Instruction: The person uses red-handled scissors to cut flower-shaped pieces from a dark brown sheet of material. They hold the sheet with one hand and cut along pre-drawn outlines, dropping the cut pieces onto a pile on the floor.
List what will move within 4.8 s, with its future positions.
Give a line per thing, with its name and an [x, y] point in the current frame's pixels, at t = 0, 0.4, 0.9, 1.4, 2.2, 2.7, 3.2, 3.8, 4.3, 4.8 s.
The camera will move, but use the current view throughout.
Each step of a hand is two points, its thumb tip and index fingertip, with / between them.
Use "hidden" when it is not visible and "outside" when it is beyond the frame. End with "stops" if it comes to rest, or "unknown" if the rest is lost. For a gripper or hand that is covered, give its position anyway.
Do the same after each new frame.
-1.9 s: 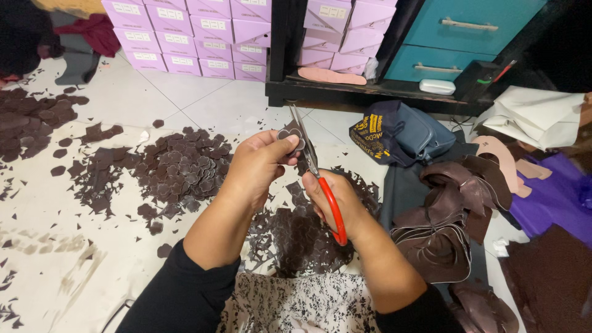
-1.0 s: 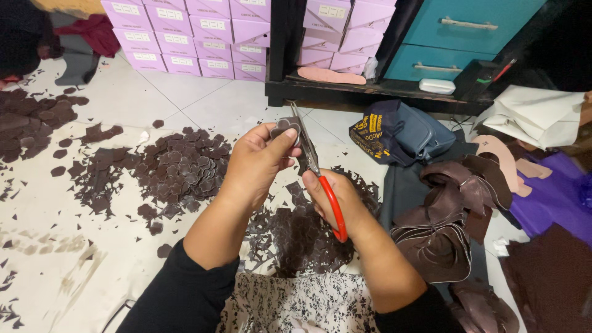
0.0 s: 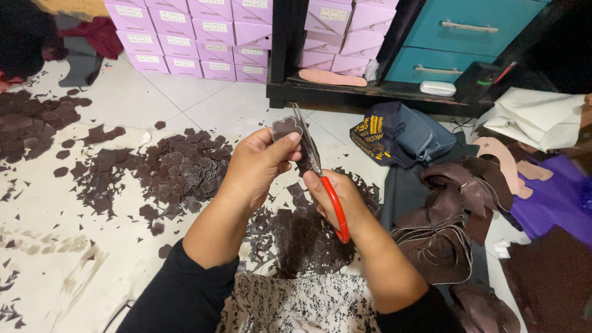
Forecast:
dark brown sheet: [292, 137] [293, 140] [291, 140] [292, 146] [293, 144] [292, 146] [291, 147] [291, 151] [295, 154] [302, 151]
left hand: [295, 136]/[296, 138] [295, 141]/[299, 146] [290, 138]/[293, 140] [293, 142]/[291, 151] [294, 141]/[293, 151] [292, 142]/[291, 152] [291, 141]/[289, 152] [287, 139]/[288, 144] stops
right hand: [309, 174]/[316, 196] [309, 175]/[316, 196] [309, 175]/[315, 198] [307, 183]/[314, 198] [307, 183]/[312, 198] [306, 184]/[310, 199] [307, 183]/[319, 203] [305, 186]/[317, 203] [309, 184]/[314, 201] [312, 179]/[315, 197]

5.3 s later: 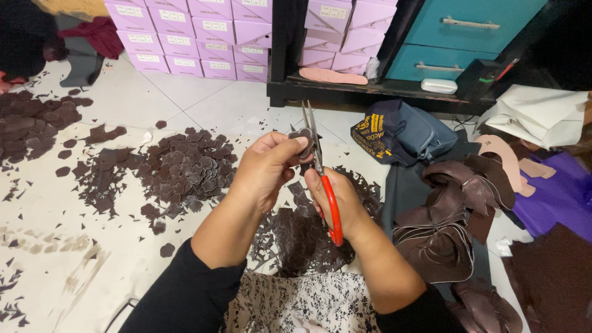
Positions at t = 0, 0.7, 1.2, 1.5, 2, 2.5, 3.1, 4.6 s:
red-handled scissors: [321, 172] [321, 174] [319, 173] [321, 175] [321, 174] [322, 174] [316, 172] [350, 161]
dark brown sheet: [303, 146] [302, 148] [301, 146] [304, 147] [304, 148] [302, 149] [299, 151] [297, 170]
left hand: [301, 140]/[292, 145] [299, 138]/[298, 141] [295, 137]/[295, 141] [298, 141]/[299, 145] [296, 140]/[295, 142] [293, 138]/[290, 137] [290, 137]/[286, 138] [291, 147]/[299, 150]
right hand: [310, 171]/[314, 193] [313, 176]/[313, 197] [311, 175]/[312, 196] [319, 179]/[310, 197] [311, 175]/[317, 195] [312, 175]/[318, 199] [307, 172]/[313, 197] [318, 168]/[331, 175]

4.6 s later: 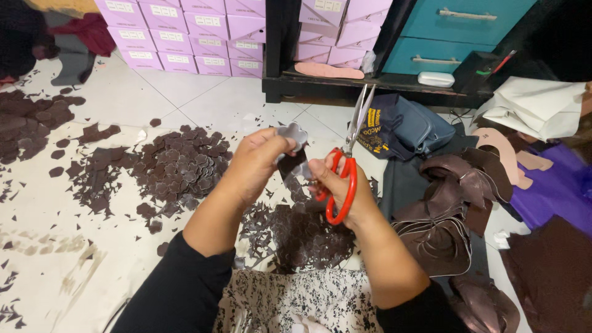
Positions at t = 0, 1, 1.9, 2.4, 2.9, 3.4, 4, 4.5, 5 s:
red-handled scissors: [347, 155] [355, 158] [362, 149] [349, 156] [314, 178] [317, 174] stops
dark brown sheet: [293, 166] [313, 173] [318, 148] [306, 142] [289, 126] [291, 126] [294, 129] [290, 127] [287, 127]
brown flower-shaped cutout: [292, 137] [186, 146] hidden hidden hidden hidden hidden hidden hidden
left hand: [287, 142]/[295, 145] [189, 138]/[186, 137] [319, 156]/[319, 155] [304, 147]/[303, 149] [293, 130]/[289, 135] [297, 133]/[296, 133] stops
right hand: [315, 163]/[328, 170] [326, 170]/[337, 171] [331, 156]/[343, 158] [324, 166]/[333, 173] [292, 191]/[302, 193] [298, 179]/[301, 188] [305, 178]/[301, 187] [305, 174]/[300, 185] [307, 172]/[305, 191]

